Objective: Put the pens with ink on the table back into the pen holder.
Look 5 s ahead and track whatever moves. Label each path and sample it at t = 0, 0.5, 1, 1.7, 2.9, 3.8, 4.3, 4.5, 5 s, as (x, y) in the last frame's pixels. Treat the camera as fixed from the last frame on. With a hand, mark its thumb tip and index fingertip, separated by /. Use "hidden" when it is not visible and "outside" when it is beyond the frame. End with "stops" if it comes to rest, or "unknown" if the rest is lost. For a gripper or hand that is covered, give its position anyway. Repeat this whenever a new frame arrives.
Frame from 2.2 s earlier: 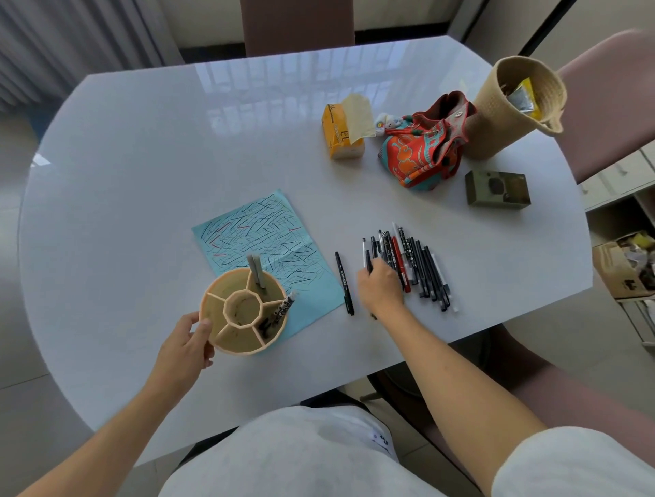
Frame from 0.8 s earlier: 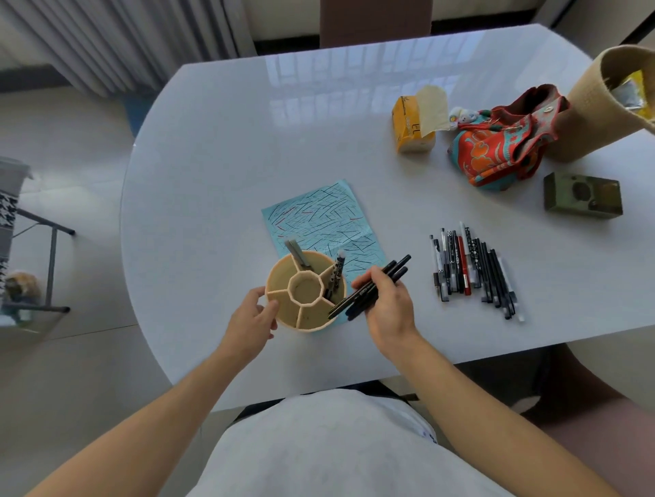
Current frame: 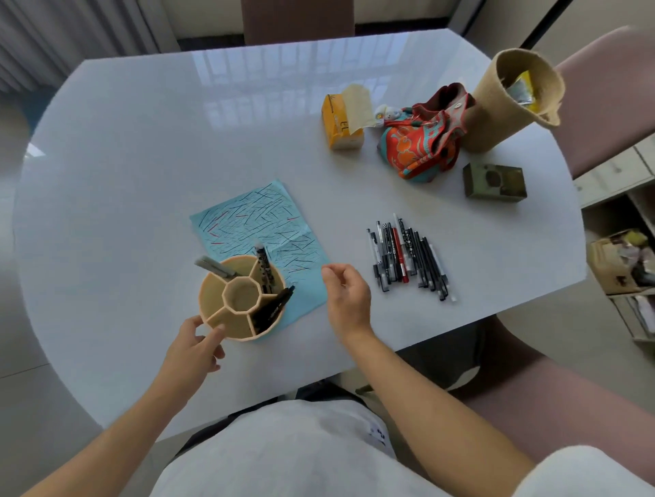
bunch of clear gel pens: (380, 256) (368, 248) (386, 237) (368, 241) (243, 287) stops
bunch of black and clear pens: (387, 258) (387, 258) (387, 258) (387, 258) (387, 258) (379, 249) (293, 277) (279, 288) (247, 263)
left hand: (221, 324)/(214, 320) (218, 323)/(214, 319) (215, 319)/(214, 318) (215, 314)/(215, 312) (197, 292)/(202, 289) (199, 291)/(206, 285) (196, 294)/(206, 291) (196, 297)/(204, 293) (206, 328)/(205, 307)
right hand: (325, 272)/(322, 271) (372, 268)/(374, 262) (389, 248)/(395, 250) (369, 245)/(374, 251) (377, 267)/(375, 268) (379, 257)/(385, 262) (284, 283)/(288, 277) (279, 299)/(285, 279) (409, 259)/(408, 260)

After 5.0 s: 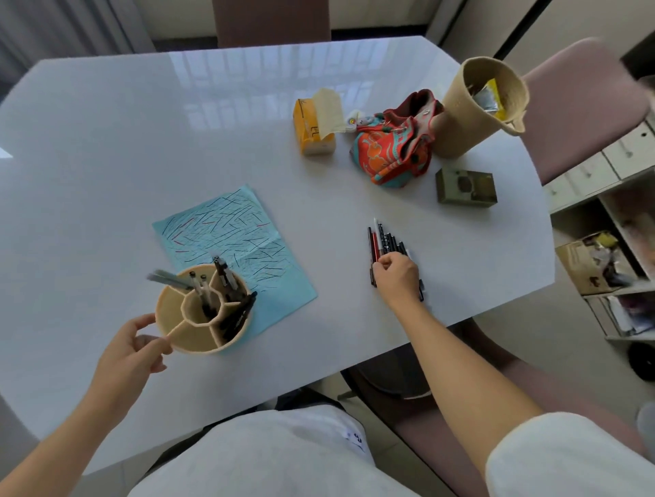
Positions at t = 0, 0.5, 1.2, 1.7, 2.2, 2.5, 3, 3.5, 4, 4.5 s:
round beige pen holder: (203, 308) (203, 308) (206, 308) (204, 309) (209, 307) (206, 308) (202, 308) (204, 309) (210, 306) (235, 293)
black pen: (370, 251) (347, 248) (298, 270) (239, 284) hidden hidden hidden hidden hidden hidden
red pen: (376, 247) (353, 249) (357, 256) (357, 256) (340, 267) (277, 296) (256, 269) stops
slim white pen: (379, 234) (379, 234) (379, 234) (379, 234) (379, 234) (379, 234) (379, 234) (376, 235) (352, 261) (366, 273)
left hand: (164, 341)/(163, 320) (163, 327)/(167, 315) (165, 326)/(168, 318) (164, 327)/(166, 318) (172, 329)/(168, 318) (187, 342)/(177, 321) (155, 360)/(159, 332) (150, 310)/(150, 308) (169, 311)/(172, 305) (214, 327)/(206, 307)
right hand: (380, 265)/(379, 266) (361, 264)/(365, 260) (298, 274)/(295, 274) (286, 277)/(289, 283) (338, 271)/(339, 266) (276, 291)/(275, 292) (274, 290)/(272, 302) (380, 255)/(382, 256) (344, 283)/(348, 288) (363, 269)/(351, 281)

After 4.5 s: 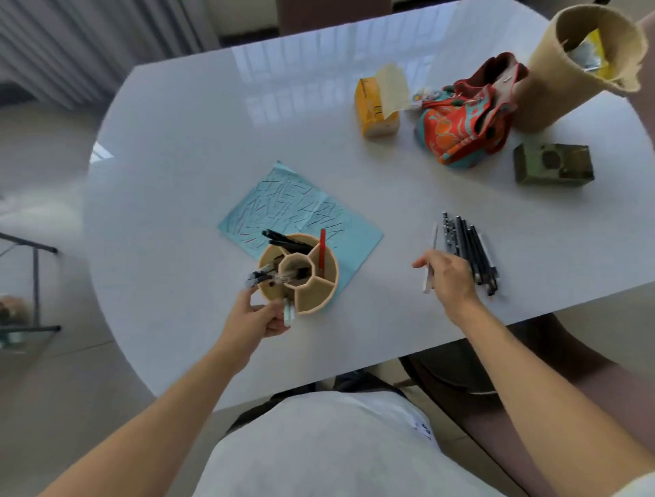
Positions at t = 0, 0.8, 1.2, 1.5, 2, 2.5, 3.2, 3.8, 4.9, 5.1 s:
round beige pen holder: (298, 274) (289, 275) (289, 275) (297, 274) (296, 273) (287, 287) (286, 276) (286, 276) (294, 274) (294, 274)
slim white pen: (430, 257) (287, 309) (287, 309) (287, 309) (287, 309) hidden hidden hidden hidden hidden
bunch of patterned black pens: (449, 235) (449, 235) (449, 229) (426, 238) (365, 240) (248, 261) (266, 279) stops
bunch of black gel pens: (475, 253) (475, 253) (475, 253) (475, 253) (475, 253) (475, 253) (490, 242) (448, 231) (334, 254) (320, 280)
left hand: (280, 305)/(272, 286) (256, 303)/(258, 300) (253, 300)/(255, 298) (259, 296)/(263, 295) (262, 294)/(260, 288) (256, 291)/(256, 286) (251, 296)/(250, 285) (251, 295)/(252, 288) (281, 305)/(268, 305) (282, 306)/(268, 306)
right hand: (426, 253)/(413, 266) (346, 272)/(346, 282) (449, 244)/(455, 244) (429, 258)/(435, 253) (356, 231)/(350, 244) (258, 255)/(258, 250) (479, 257)/(486, 261) (441, 252)/(458, 241) (319, 243)/(315, 246) (326, 243)/(326, 243)

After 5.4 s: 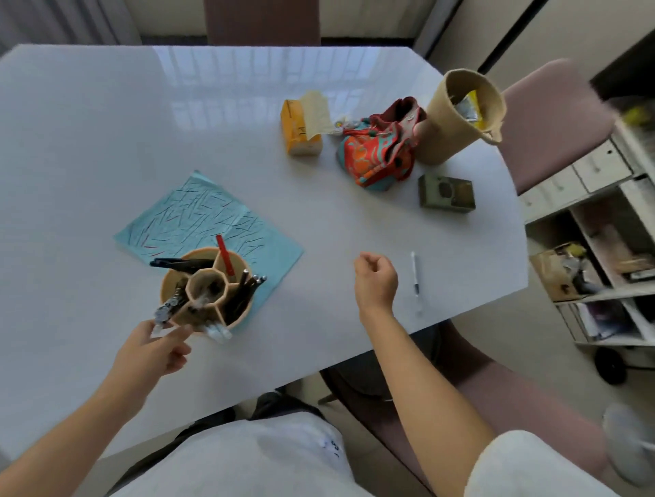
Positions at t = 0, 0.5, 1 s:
white pen with clear cap: (417, 282) (377, 276) (231, 312)
left hand: (186, 329)/(178, 329) (202, 324)/(188, 322) (202, 326)/(182, 319)
right hand: (358, 258)/(357, 258) (373, 285)/(378, 283) (229, 316)/(224, 307)

